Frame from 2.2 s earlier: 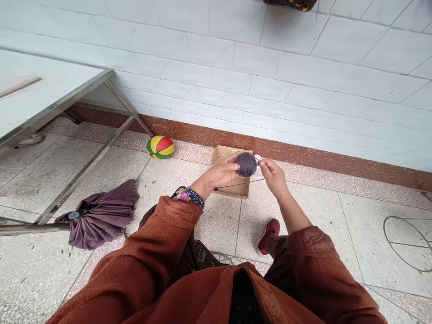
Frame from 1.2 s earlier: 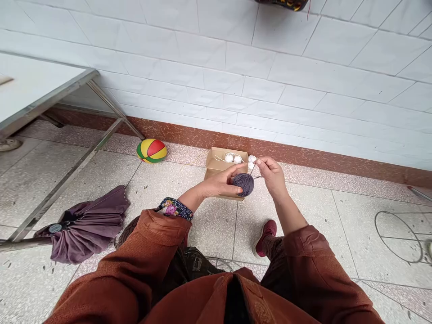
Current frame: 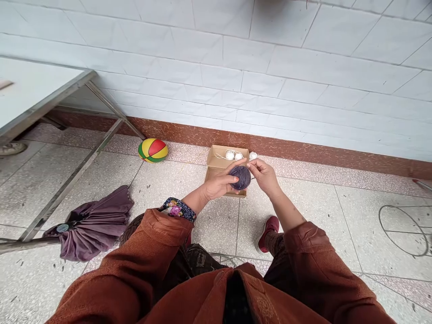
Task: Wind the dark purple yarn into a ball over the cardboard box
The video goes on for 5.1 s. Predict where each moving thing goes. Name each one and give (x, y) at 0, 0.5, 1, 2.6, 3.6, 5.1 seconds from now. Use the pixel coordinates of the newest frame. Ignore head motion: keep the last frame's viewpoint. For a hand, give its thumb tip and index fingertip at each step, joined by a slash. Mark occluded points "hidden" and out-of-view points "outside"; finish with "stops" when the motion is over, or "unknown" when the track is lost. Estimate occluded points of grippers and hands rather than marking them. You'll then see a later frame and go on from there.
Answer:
dark purple yarn ball: (240, 177) (236, 173) (228, 162) (241, 183) (235, 177) (241, 173)
left hand: (239, 180)/(247, 160) (231, 173)/(240, 162) (229, 163)/(228, 159) (241, 187)/(243, 166) (239, 181)/(238, 169) (239, 177)/(243, 163)
right hand: (246, 163)/(248, 170) (241, 171)/(238, 173) (235, 175)/(234, 178) (250, 164)/(248, 169) (243, 169)/(243, 174) (244, 171)/(245, 176)

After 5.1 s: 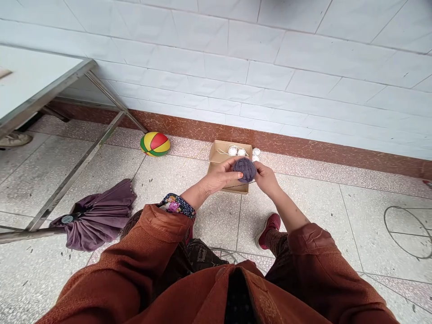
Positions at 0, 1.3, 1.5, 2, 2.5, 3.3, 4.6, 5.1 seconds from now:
dark purple yarn ball: (245, 170) (236, 164) (231, 162) (245, 183) (228, 158) (243, 170) (234, 163) (243, 178)
left hand: (243, 175)/(247, 160) (237, 167)/(237, 157) (236, 166)/(232, 155) (242, 186)/(248, 163) (232, 161)/(229, 152) (242, 178)/(247, 161) (239, 169)/(238, 157) (241, 180)/(250, 163)
right hand: (247, 168)/(248, 173) (241, 174)/(241, 178) (237, 179)/(240, 183) (247, 164)/(247, 169) (235, 177)/(234, 180) (244, 172)/(242, 175) (239, 179)/(242, 184) (249, 163)/(250, 169)

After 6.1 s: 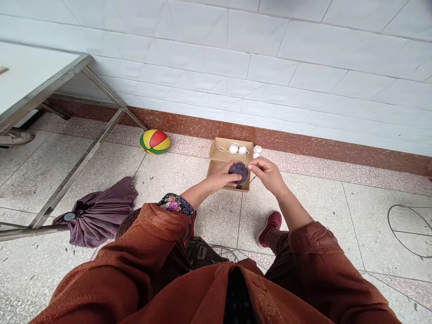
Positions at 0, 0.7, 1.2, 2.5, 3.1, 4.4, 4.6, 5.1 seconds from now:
dark purple yarn ball: (238, 173) (242, 170) (235, 166) (241, 163) (256, 162) (240, 156) (236, 157) (244, 168)
left hand: (243, 177)/(244, 165) (235, 169)/(248, 156) (238, 171)/(236, 160) (243, 168)/(242, 156) (255, 167)/(257, 152) (241, 162)/(242, 148) (240, 164)/(239, 147) (240, 175)/(250, 152)
right hand: (246, 166)/(246, 170) (249, 166)/(249, 171) (245, 171)/(245, 176) (252, 171)/(250, 175) (258, 168)/(255, 171) (243, 174)/(244, 180) (241, 176)/(242, 181) (252, 155)/(252, 162)

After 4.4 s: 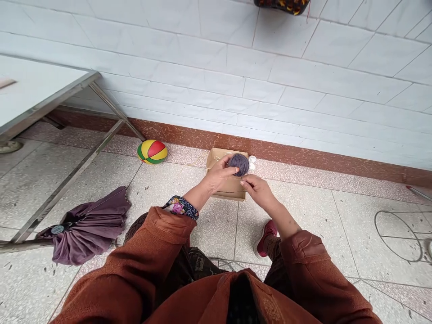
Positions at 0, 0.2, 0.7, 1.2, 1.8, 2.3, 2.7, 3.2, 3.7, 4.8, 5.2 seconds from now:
dark purple yarn ball: (238, 165) (235, 166) (243, 175) (234, 166) (246, 179) (232, 166) (244, 184) (236, 167) (240, 178) (233, 168) (250, 186)
left hand: (239, 170)/(240, 158) (238, 172)/(237, 157) (239, 181)/(247, 162) (239, 171)/(237, 158) (243, 186)/(251, 167) (236, 173)/(234, 159) (243, 192)/(249, 167) (235, 171)/(237, 159) (245, 184)/(246, 168) (238, 171)/(233, 161) (248, 194)/(251, 175)
right hand: (241, 182)/(242, 187) (240, 182)/(241, 187) (249, 164)/(249, 170) (243, 183)/(244, 188) (251, 169)/(251, 174) (238, 185)/(240, 191) (253, 169)/(253, 174) (244, 175)/(242, 180) (250, 172)/(250, 177) (242, 185)/(243, 190) (254, 168)/(255, 174)

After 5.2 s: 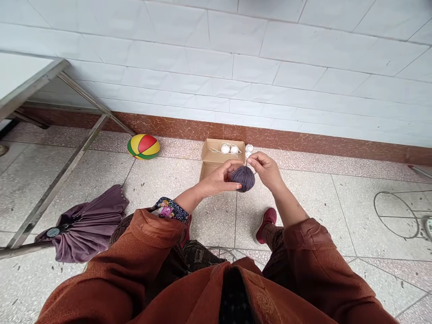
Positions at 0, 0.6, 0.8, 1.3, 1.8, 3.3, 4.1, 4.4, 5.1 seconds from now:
dark purple yarn ball: (243, 178) (226, 160) (232, 170) (233, 160) (226, 165) (229, 162) (239, 178) (238, 175) (225, 164)
left hand: (241, 187)/(244, 166) (229, 169)/(224, 152) (234, 181)/(234, 162) (232, 170)/(234, 153) (228, 174)/(229, 156) (233, 170)/(233, 154) (235, 186)/(247, 158) (231, 177)/(247, 161) (228, 166)/(228, 158)
right hand: (246, 159)/(248, 165) (231, 179)/(234, 184) (243, 164)/(244, 170) (239, 168)/(238, 172) (239, 172)/(238, 176) (235, 171)/(237, 175) (239, 163)/(241, 169) (241, 163)/(238, 167) (239, 170)/(240, 174)

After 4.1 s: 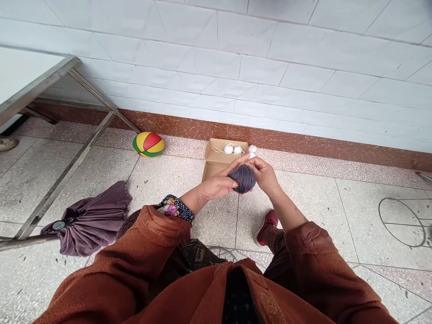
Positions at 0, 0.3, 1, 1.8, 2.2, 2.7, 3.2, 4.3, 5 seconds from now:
dark purple yarn ball: (243, 178) (242, 175) (229, 164) (235, 162) (223, 155) (245, 178) (230, 162) (227, 161) (241, 177)
left hand: (239, 186)/(252, 159) (236, 177)/(252, 161) (233, 166)/(232, 158) (231, 167)/(237, 154) (227, 158)/(223, 152) (242, 182)/(247, 161) (231, 165)/(231, 153) (232, 166)/(229, 154) (237, 181)/(247, 161)
right hand: (244, 163)/(245, 169) (245, 163)/(242, 168) (244, 170)/(244, 175) (242, 165)/(242, 173) (234, 178)/(235, 185) (249, 160)/(250, 167) (238, 174)/(238, 179) (232, 178)/(234, 182) (247, 162)/(247, 168)

